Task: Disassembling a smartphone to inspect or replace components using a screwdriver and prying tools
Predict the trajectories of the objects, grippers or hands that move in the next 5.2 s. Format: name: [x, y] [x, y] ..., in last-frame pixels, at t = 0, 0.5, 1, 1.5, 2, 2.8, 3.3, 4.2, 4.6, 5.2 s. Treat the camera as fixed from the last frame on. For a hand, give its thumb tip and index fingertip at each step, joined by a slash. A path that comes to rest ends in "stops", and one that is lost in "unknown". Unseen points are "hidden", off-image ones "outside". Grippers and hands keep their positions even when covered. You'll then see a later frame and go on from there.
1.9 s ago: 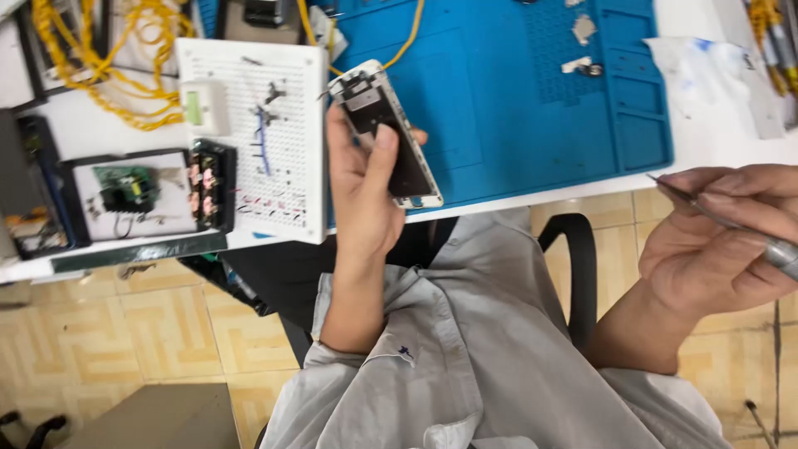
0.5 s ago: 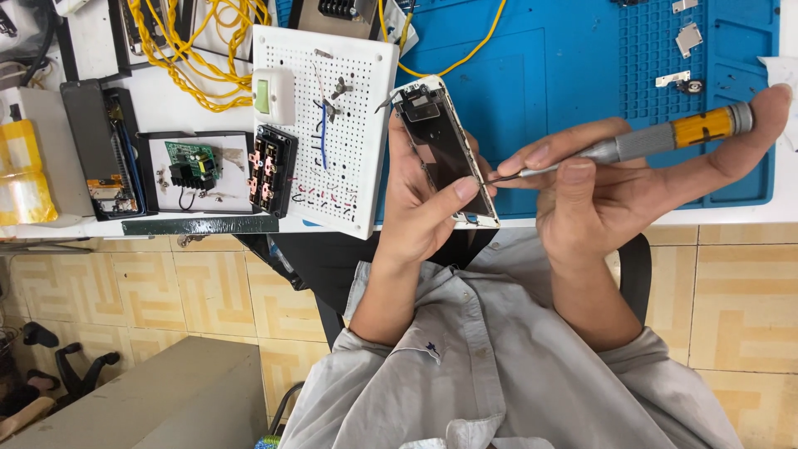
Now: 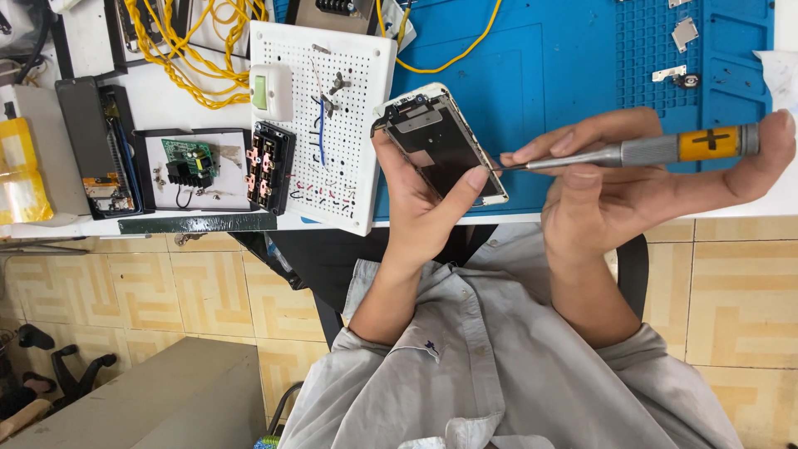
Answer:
white-framed smartphone screen assembly: [444, 147] [439, 143] [439, 138] [438, 138] [437, 136] [438, 137] [438, 136] [436, 135] [436, 135] [429, 138]
silver and orange precision screwdriver: [630, 153] [621, 134] [614, 125] [618, 128] [615, 123] [616, 125] [616, 123] [609, 114] [611, 113] outside
left hand: [481, 173]/[414, 118] [473, 165]/[395, 106] [474, 159]/[401, 98] [476, 161]/[402, 99] [472, 161]/[391, 97] [474, 163]/[391, 97] [475, 160]/[396, 98] [472, 158]/[394, 96] [472, 159]/[394, 96] [464, 159]/[371, 102]
right hand: [587, 160]/[754, 139] [611, 132]/[733, 100] [617, 123]/[738, 84] [614, 142]/[757, 95] [617, 146]/[770, 95] [612, 156]/[784, 96] [601, 148]/[775, 83] [607, 171]/[786, 100] [604, 177]/[783, 106] [786, 288]/outside

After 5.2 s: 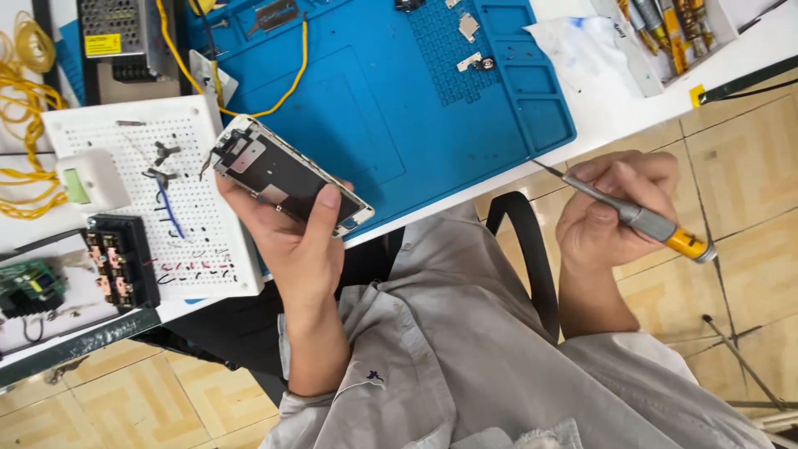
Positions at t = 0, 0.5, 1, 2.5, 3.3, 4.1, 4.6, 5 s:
white-framed smartphone screen assembly: [291, 177] [292, 172] [298, 168] [302, 166] [302, 176] [296, 163] [274, 168] [272, 175]
silver and orange precision screwdriver: [626, 211] [595, 197] [585, 197] [465, 129] [474, 142] [448, 133] [426, 140] [426, 122]
left hand: [329, 187]/[220, 161] [331, 183]/[218, 159] [334, 180]/[221, 156] [350, 219]/[283, 139] [372, 220]/[266, 144] [361, 192]/[231, 164] [344, 197]/[199, 144] [342, 204]/[205, 143]
right hand: [604, 209]/[626, 170] [564, 184]/[566, 161] [553, 179]/[550, 162] [458, 148]/[500, 77] [451, 161]/[544, 128] [420, 130]/[519, 99] [392, 140]/[481, 83] [405, 125]/[497, 51]

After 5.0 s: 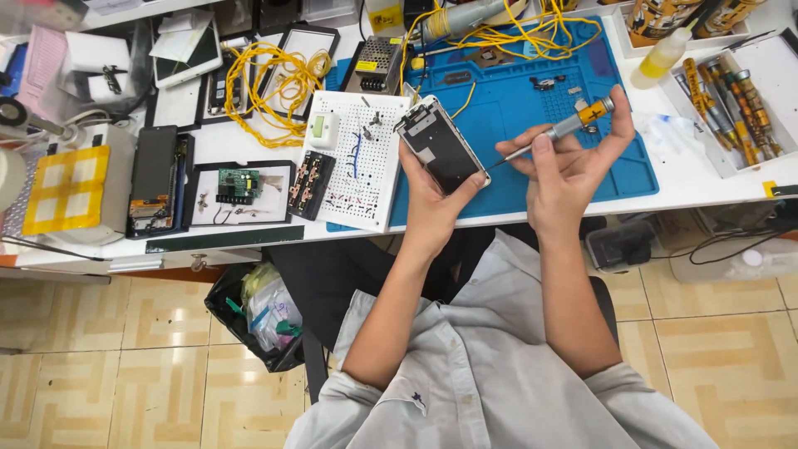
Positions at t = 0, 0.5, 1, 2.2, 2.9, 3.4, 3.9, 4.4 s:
white-framed smartphone screen assembly: [443, 147] [443, 148] [442, 147] [443, 147] [443, 149] [438, 153] [442, 150] [463, 154]
silver and orange precision screwdriver: [554, 133] [555, 136] [556, 133] [555, 134] [556, 134] [632, 189] [678, 236] [663, 240]
left hand: [481, 174]/[411, 122] [481, 177]/[405, 130] [481, 174]/[405, 130] [483, 175]/[407, 130] [483, 175]/[409, 129] [475, 181]/[398, 140] [460, 168]/[403, 130] [457, 162]/[437, 139]
right hand: [540, 132]/[610, 97] [542, 139]/[621, 101] [545, 146]/[624, 102] [538, 142]/[619, 99] [537, 138]/[621, 102] [605, 188]/[664, 138] [652, 219]/[649, 204] [634, 213]/[636, 196]

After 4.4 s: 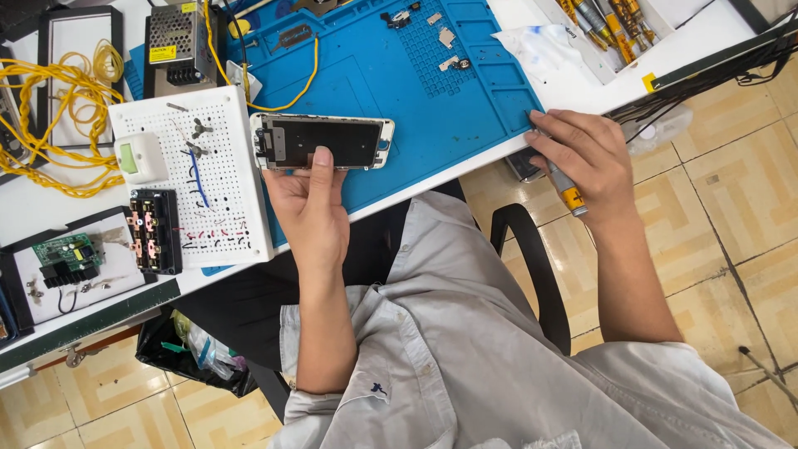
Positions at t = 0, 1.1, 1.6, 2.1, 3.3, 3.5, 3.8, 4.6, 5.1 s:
white-framed smartphone screen assembly: [323, 142] [324, 148] [329, 151] [331, 165] [334, 202] stops
silver and orange precision screwdriver: [559, 176] [568, 162] [601, 168] [437, 188] [402, 100] [401, 101] [404, 103] [403, 113] [410, 100]
left hand: [319, 155]/[285, 132] [310, 163]/[279, 129] [317, 167]/[273, 134] [344, 180]/[306, 136] [338, 177]/[330, 161] [336, 177]/[328, 161] stops
right hand: [527, 152]/[523, 136] [538, 146]/[531, 136] [570, 166]/[550, 179] [396, 194]/[391, 220] [358, 116]/[374, 42] [363, 118]/[389, 45] [371, 119]/[413, 49] [383, 119]/[459, 69] [390, 104]/[470, 42]

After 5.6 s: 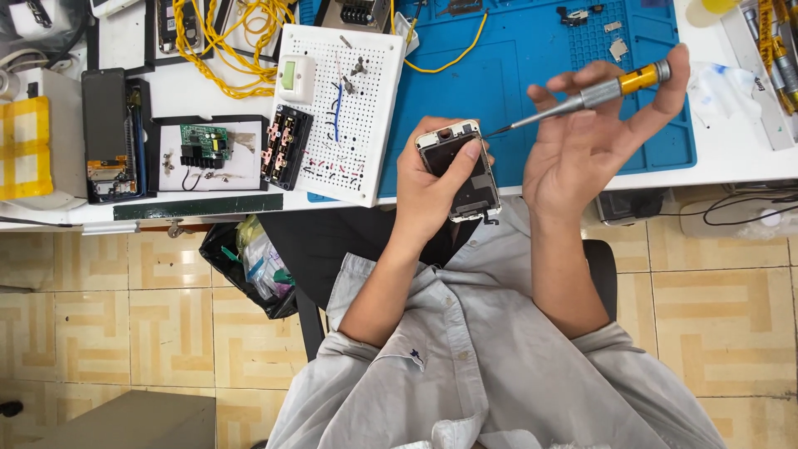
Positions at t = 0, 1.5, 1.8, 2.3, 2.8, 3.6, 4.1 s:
right hand: [559, 101]/[680, 66] [571, 97]/[672, 61] [568, 102]/[669, 65] [562, 103]/[667, 66] [557, 104]/[666, 68] [552, 103]/[665, 66] [571, 103]/[695, 74]

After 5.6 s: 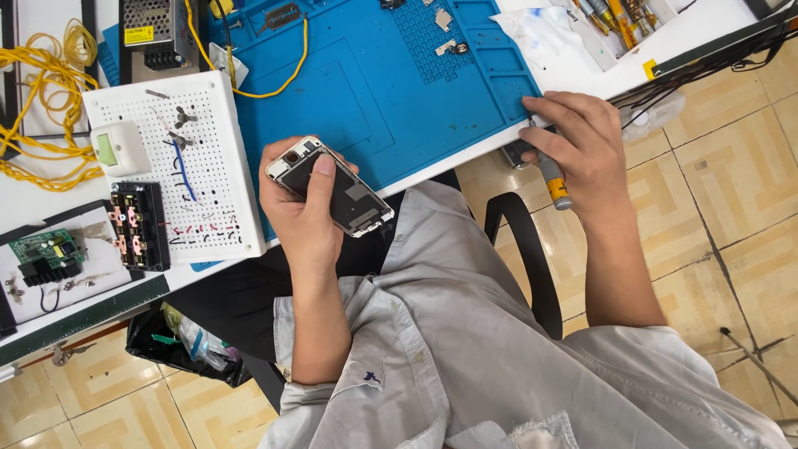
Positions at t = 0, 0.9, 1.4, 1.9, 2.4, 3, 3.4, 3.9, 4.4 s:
silver and orange precision screwdriver: [547, 163] [591, 154] [461, 139] [429, 129] [420, 137] [421, 130] [407, 137] [406, 127] [400, 139]
left hand: [328, 155]/[312, 141] [333, 163]/[315, 141] [327, 182]/[284, 124] [344, 193]/[289, 132] [347, 194]/[289, 134] [345, 179]/[277, 137] [336, 175]/[270, 132] stops
right hand: [512, 155]/[515, 130] [564, 142]/[542, 135] [461, 151]/[497, 104] [399, 133]/[495, 99] [399, 141]/[487, 105] [397, 151]/[489, 103] [372, 137]/[467, 115] [407, 128]/[467, 79] [419, 151]/[458, 101]

